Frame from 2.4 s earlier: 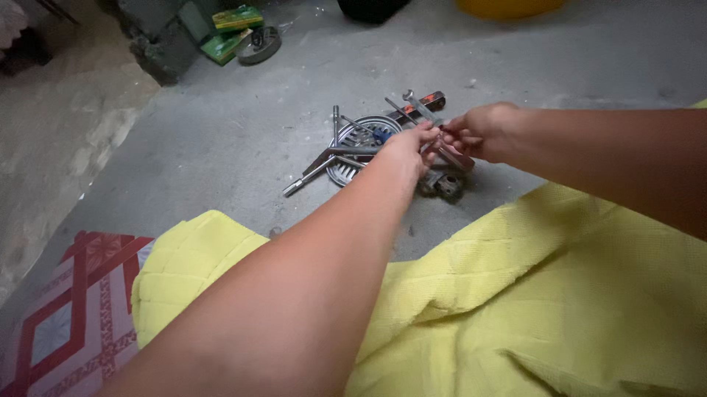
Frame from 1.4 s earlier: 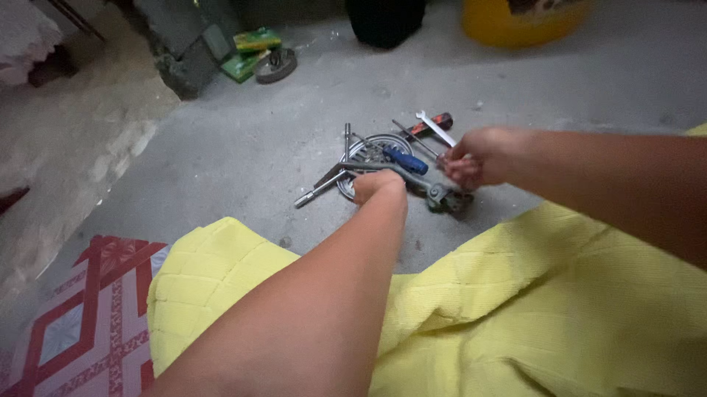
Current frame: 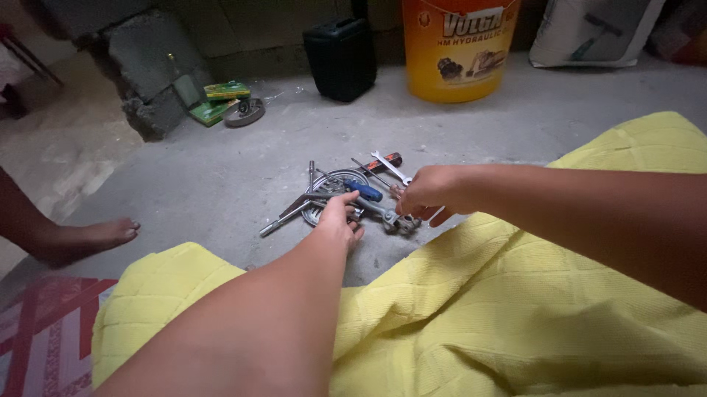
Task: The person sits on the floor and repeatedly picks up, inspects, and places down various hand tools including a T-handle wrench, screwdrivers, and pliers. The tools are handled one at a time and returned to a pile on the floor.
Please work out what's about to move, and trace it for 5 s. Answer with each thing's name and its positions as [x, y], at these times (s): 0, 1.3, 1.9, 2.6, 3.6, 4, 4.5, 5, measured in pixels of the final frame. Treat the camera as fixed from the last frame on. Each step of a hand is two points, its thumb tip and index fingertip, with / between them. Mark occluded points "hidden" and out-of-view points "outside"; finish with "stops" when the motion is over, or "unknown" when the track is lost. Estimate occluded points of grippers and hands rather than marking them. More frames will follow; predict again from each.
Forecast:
left hand: [357, 191]/[355, 206] [352, 212]/[351, 212] [350, 210]/[348, 208] [353, 217]/[355, 218] [353, 215]/[350, 213] [352, 214]/[349, 210] stops
right hand: [396, 211]/[404, 216] [410, 211]/[416, 217] [409, 212]/[413, 217] [412, 212]/[417, 214] [419, 213]/[422, 218] [410, 210]/[418, 212] [400, 212]/[406, 215] [407, 208]/[414, 213]

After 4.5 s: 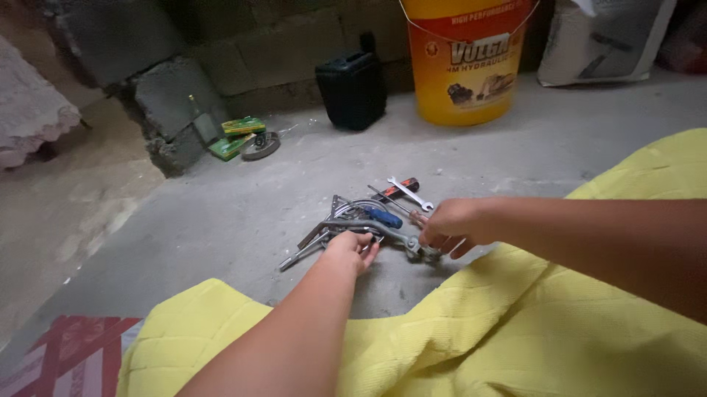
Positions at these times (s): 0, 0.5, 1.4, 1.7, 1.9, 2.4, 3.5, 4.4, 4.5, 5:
Y-shaped socket wrench: [331, 232] [330, 234] [328, 237] [332, 238] [332, 237] [330, 240] [330, 240] [324, 246] [321, 246] [328, 246]
left hand: [370, 236]/[367, 233] [370, 241]/[367, 238] [372, 247]/[371, 244] [376, 251]/[377, 252] [376, 250]/[376, 251] [375, 254]/[376, 255] [373, 246]/[374, 246] [364, 244]/[360, 242] [365, 249]/[361, 248] [371, 244]/[366, 243]
right hand: [421, 244]/[427, 247] [427, 239]/[434, 244] [425, 250]/[432, 253] [424, 244]/[431, 249] [424, 244]/[430, 249] [430, 246]/[438, 255] [444, 241]/[452, 246] [434, 237]/[433, 245] [425, 239]/[426, 244] [424, 259]/[421, 236]

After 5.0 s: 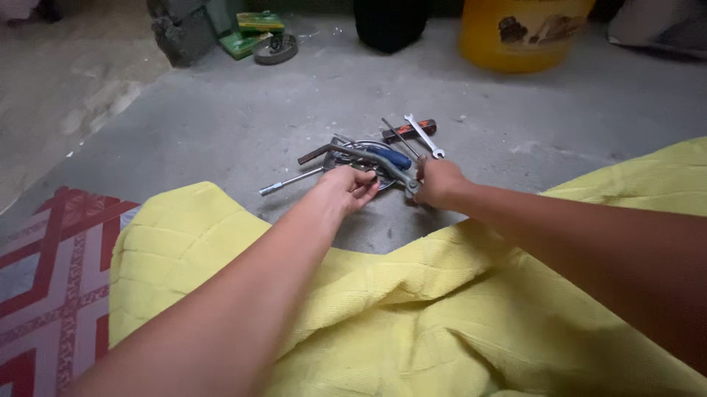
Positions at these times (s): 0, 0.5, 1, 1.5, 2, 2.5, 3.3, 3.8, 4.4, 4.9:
Y-shaped socket wrench: [328, 167] [323, 157] [322, 134] [333, 160] [335, 161] [302, 125] [324, 142] [326, 134] [323, 138] [339, 144]
bent metal kick-start lever: [384, 163] [378, 158] [378, 149] [379, 143] [390, 146] stops
left hand: [371, 175]/[366, 173] [370, 177]/[365, 175] [377, 173]/[371, 170] [388, 180]/[387, 176] [387, 175]/[386, 172] [355, 166]/[346, 150] [372, 176]/[369, 169] [356, 178]/[356, 165] [355, 173]/[353, 163] [375, 176]/[374, 168]
right hand: [418, 201]/[422, 177] [413, 202]/[419, 165] [399, 199]/[421, 183] [402, 200]/[413, 195] [411, 202]/[420, 196] [436, 191]/[435, 184] [433, 188]/[446, 171] [431, 184]/[428, 181] [425, 177]/[425, 176] [427, 171]/[423, 167]

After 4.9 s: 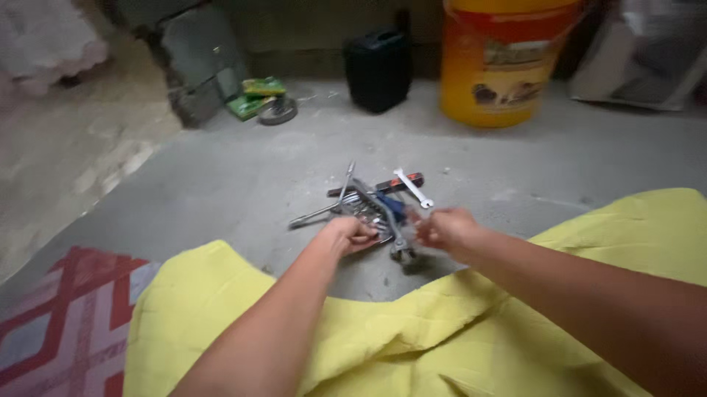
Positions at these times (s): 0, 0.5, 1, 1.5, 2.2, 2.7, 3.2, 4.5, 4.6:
Y-shaped socket wrench: [339, 203] [341, 204] [340, 206] [340, 204] [338, 208] [336, 212] [335, 210] [344, 165] [349, 153]
pink-handled screwdriver: [412, 215] [389, 215] [389, 212] [391, 208] [408, 205] [411, 212] [406, 212] stops
left hand: [374, 231]/[372, 224] [370, 235]/[370, 230] [373, 235]/[371, 231] [371, 234]/[368, 227] [367, 238]/[364, 235] [367, 240]/[364, 238] [368, 240]/[364, 236] [372, 207]/[372, 202] [368, 201]/[369, 193]
right hand: [421, 228]/[417, 225] [407, 248]/[401, 241] [406, 249]/[401, 234] [400, 241]/[400, 231] [417, 228]/[415, 224] [438, 238]/[433, 222] [418, 230]/[433, 229] [423, 212]/[428, 208] [428, 200]/[432, 192]

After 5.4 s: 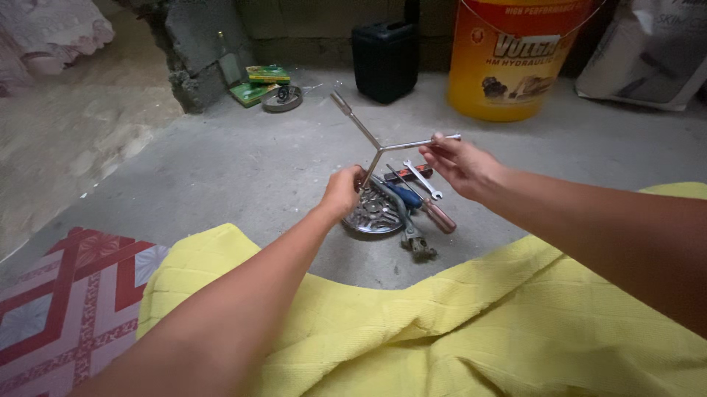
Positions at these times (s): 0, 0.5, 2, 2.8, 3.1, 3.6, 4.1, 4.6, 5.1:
Y-shaped socket wrench: [381, 149] [373, 157] [356, 152] [332, 201] [339, 195] [334, 199] [316, 203] [320, 200] [325, 206]
pink-handled screwdriver: [422, 200] [422, 200] [422, 200] [419, 196] [422, 182] [387, 190] [377, 198] [370, 197] [370, 197]
left hand: [360, 191]/[364, 181] [356, 175]/[354, 166] [318, 149]/[320, 155] [303, 205]/[306, 208] [326, 198]/[327, 203] [356, 209]/[341, 216] [333, 211]/[332, 216] [338, 212]/[328, 214] [343, 217]/[340, 220]
right hand: [439, 138]/[432, 144] [421, 131]/[420, 135] [411, 210]/[415, 211] [442, 224]/[445, 218] [427, 211]/[445, 218] [389, 206]/[408, 217] [385, 225]/[403, 229] [407, 222]/[421, 219] [409, 229]/[423, 222]

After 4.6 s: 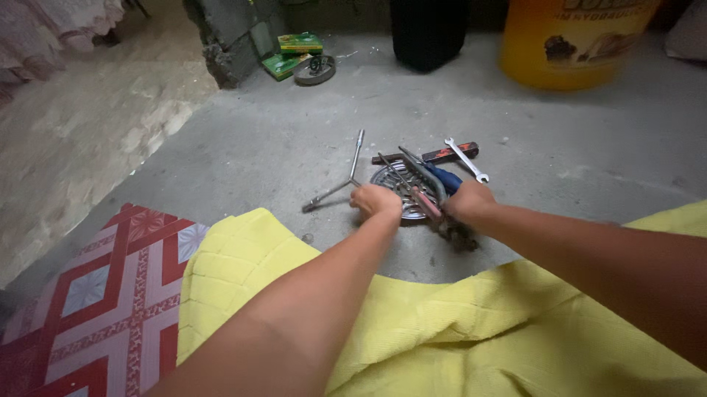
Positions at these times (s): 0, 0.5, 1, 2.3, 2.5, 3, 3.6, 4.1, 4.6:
Y-shaped socket wrench: [351, 180] [356, 186] [358, 183] [360, 186] [359, 186] [358, 186] [361, 156] [389, 158] [402, 181]
bent metal kick-start lever: [435, 182] [439, 182] [438, 164] [425, 182] [430, 182] [424, 188] stops
left hand: [370, 193]/[359, 195] [375, 198]/[372, 201] [380, 198]/[376, 204] [382, 198]/[383, 206] [379, 198]/[376, 205] [380, 197]/[382, 205] [379, 177]/[364, 180] [379, 176]/[373, 178] [375, 188]/[373, 189]
right hand: [445, 205]/[461, 202] [447, 213]/[463, 205] [456, 195]/[463, 193] [466, 218]/[456, 193] [473, 215]/[460, 194] [454, 223]/[449, 204] [448, 211]/[448, 203] [475, 177]/[475, 138] [453, 205]/[453, 202]

